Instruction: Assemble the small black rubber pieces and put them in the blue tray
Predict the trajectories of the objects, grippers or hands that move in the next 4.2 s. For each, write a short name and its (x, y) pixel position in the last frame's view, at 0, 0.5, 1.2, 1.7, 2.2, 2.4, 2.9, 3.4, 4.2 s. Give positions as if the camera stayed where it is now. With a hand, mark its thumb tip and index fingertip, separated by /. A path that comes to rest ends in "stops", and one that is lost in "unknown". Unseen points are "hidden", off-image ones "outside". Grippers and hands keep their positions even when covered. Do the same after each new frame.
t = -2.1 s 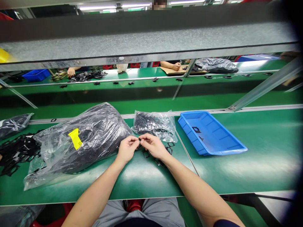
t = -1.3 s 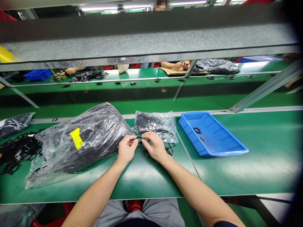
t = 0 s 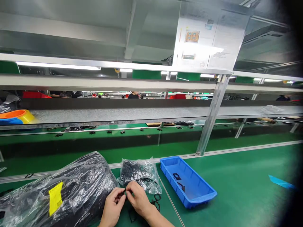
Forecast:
right hand: (129, 190)/(127, 193) (129, 191)/(127, 194) (128, 192)/(126, 187) (126, 194)/(123, 189) (124, 194)/(123, 192) stops

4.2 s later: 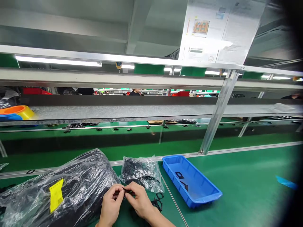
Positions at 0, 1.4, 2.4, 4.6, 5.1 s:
black ring-shaped frame piece: (124, 189) (126, 186) (126, 193) (137, 201) (137, 202)
left hand: (124, 191)/(125, 192) (125, 189)/(126, 188) (125, 189)/(124, 186) (136, 204)/(137, 196) (135, 204)/(136, 198)
right hand: (127, 194)/(123, 192) (128, 187)/(129, 188) (136, 177)/(137, 179) unknown

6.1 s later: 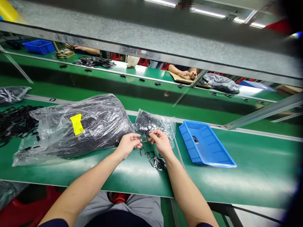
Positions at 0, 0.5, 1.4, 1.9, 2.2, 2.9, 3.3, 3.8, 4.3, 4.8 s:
thin black rubber seal: (149, 135) (146, 136) (145, 140) (144, 136) stops
right hand: (149, 133)/(150, 134) (146, 136)/(145, 135) (145, 138)/(144, 138) (144, 137)/(144, 137) (145, 137)/(144, 137) (146, 137)/(145, 137) (146, 137)/(144, 137) (145, 138)/(145, 137) (145, 138)/(145, 137) (145, 139)/(145, 135)

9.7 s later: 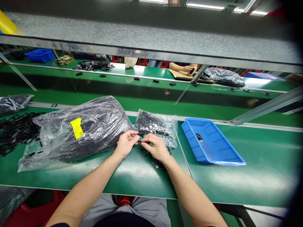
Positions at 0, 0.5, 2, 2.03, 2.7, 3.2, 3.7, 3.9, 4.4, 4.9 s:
left hand: (139, 136)/(138, 133) (138, 138)/(138, 137) (138, 137)/(135, 134) (138, 137)/(136, 134) (140, 139)/(140, 138) (140, 140)/(141, 137) (139, 140)/(140, 136) (138, 138)/(139, 137) (138, 139)/(140, 139) (139, 139)/(141, 140)

